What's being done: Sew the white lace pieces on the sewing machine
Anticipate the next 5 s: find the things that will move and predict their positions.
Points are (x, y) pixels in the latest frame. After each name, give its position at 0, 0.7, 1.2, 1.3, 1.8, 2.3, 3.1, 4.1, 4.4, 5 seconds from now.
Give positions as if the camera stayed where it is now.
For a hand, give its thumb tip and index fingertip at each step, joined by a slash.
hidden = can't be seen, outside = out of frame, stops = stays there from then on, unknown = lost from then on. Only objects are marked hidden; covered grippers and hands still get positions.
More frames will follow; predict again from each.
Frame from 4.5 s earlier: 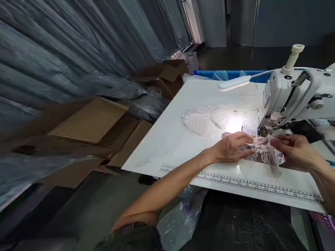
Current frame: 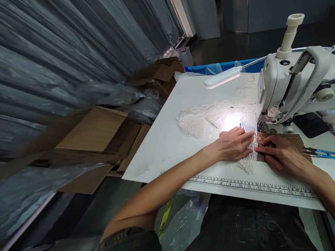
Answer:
white lace piece: (248, 153) (248, 150) (249, 154) (249, 152) (250, 148) (251, 147) (252, 147) (254, 137) (248, 135) (253, 135)
left hand: (252, 150)/(251, 140) (250, 163)/(246, 151) (253, 148)/(251, 137) (253, 146)/(251, 136) (254, 141)/(254, 131) (254, 140)/(255, 132) (255, 141)/(253, 141) (254, 132)/(255, 124) (252, 120)/(248, 120) (253, 144)/(250, 145)
right hand: (265, 152)/(253, 150) (263, 152)/(253, 150) (265, 152)/(253, 151) (265, 152)/(253, 149) (266, 147)/(253, 143) (266, 147)/(253, 142) (266, 146)/(257, 143) (265, 144)/(256, 135) (266, 145)/(255, 138) (266, 149)/(259, 143)

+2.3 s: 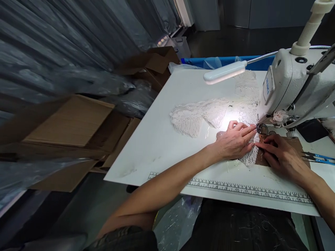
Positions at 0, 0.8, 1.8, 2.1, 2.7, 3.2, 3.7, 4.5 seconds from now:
white lace piece: (250, 150) (251, 150) (253, 139) (247, 136) (253, 137) stops
left hand: (254, 143)/(255, 134) (255, 143)/(252, 143) (255, 134)/(256, 126) (252, 121)/(247, 121) (253, 147)/(249, 148) (249, 127)/(245, 134) (257, 143)/(256, 142) (255, 146)/(253, 148)
right hand: (266, 150)/(252, 145) (266, 149)/(256, 146) (265, 147)/(255, 137) (265, 149)/(255, 140) (267, 153)/(259, 146) (261, 148)/(259, 149) (263, 144)/(258, 142) (266, 158)/(256, 150)

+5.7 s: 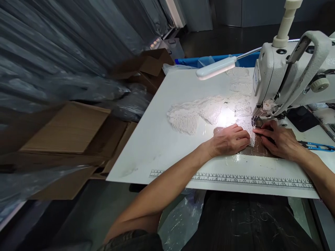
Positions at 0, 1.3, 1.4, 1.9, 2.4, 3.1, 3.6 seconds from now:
white lace piece: (246, 128) (245, 125) (245, 125) (245, 122) (244, 118) (241, 112) (241, 108)
left hand: (248, 140)/(246, 143) (248, 149)/(246, 144) (248, 148)/(246, 144) (247, 144)/(247, 139) (249, 142)/(248, 134) (250, 142)/(247, 126) (250, 136)/(249, 120)
right hand: (260, 136)/(251, 130) (261, 138)/(251, 135) (261, 138)/(251, 134) (259, 135)/(251, 129) (259, 136)/(251, 130) (265, 126)/(259, 128) (265, 129)/(263, 128)

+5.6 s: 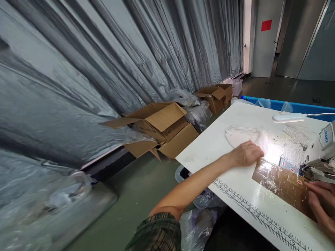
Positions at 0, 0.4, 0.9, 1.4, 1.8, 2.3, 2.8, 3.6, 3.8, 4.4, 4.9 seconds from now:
white lace piece: (292, 151) (292, 151) (292, 151) (296, 150) (302, 149) stops
white lace piece: (265, 145) (292, 225) (300, 197) (299, 196) (301, 194) (289, 194) (281, 188) stops
left hand: (260, 153)/(260, 158) (299, 216)/(291, 211) (286, 167)/(291, 165) unknown
right hand: (313, 196)/(305, 184) (312, 247)/(301, 231) (326, 195)/(320, 193) (327, 195)/(322, 193) (304, 189)/(303, 185) (307, 190)/(298, 181) (305, 191)/(294, 175) (303, 203)/(289, 191) (304, 200)/(292, 191) (304, 201)/(290, 185) (303, 200)/(290, 186)

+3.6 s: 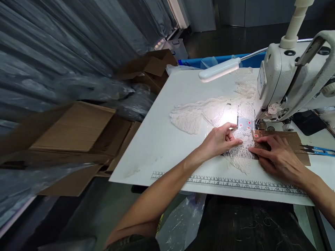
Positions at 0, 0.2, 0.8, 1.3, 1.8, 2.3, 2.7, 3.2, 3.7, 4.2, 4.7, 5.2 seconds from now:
white lace piece: (241, 150) (241, 149) (241, 150) (240, 149) (241, 151) (243, 151) (248, 146) (248, 145) (248, 144) (249, 145) (250, 144) (250, 140)
left hand: (242, 142)/(238, 129) (242, 143)/(237, 129) (242, 143)/(238, 131) (233, 137)/(236, 130) (241, 135)/(243, 137) (246, 142)/(246, 137) (253, 139)/(252, 132) (252, 138)/(252, 131) (251, 138)/(254, 131) (252, 138)/(254, 130) (252, 140)/(252, 137) (253, 135)/(253, 129)
right hand: (260, 154)/(249, 149) (260, 152)/(251, 148) (261, 152)/(249, 144) (260, 152)/(249, 145) (260, 151)/(248, 146) (260, 152)/(249, 146) (264, 148)/(255, 142) (263, 147)/(253, 141) (264, 146)/(254, 140) (263, 145)/(254, 139) (263, 144)/(254, 139) (261, 139)/(254, 132)

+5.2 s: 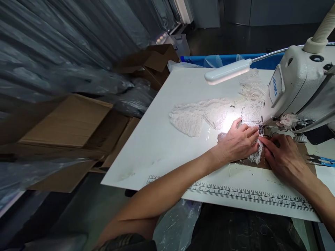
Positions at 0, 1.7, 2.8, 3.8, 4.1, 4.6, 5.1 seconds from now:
white lace piece: (254, 146) (254, 137) (255, 139) (255, 139) (255, 139) (254, 142) (253, 142)
left hand: (258, 141)/(257, 135) (254, 151)/(250, 153) (254, 140)/(254, 144) (258, 150)/(257, 152) (258, 152)/(257, 153) (258, 152)/(255, 155) (254, 162)/(253, 159)
right hand: (266, 147)/(259, 137) outside (269, 150)/(265, 152) (265, 159)/(256, 157) (272, 158)/(263, 158) (269, 148)/(259, 143) (270, 150)/(258, 145)

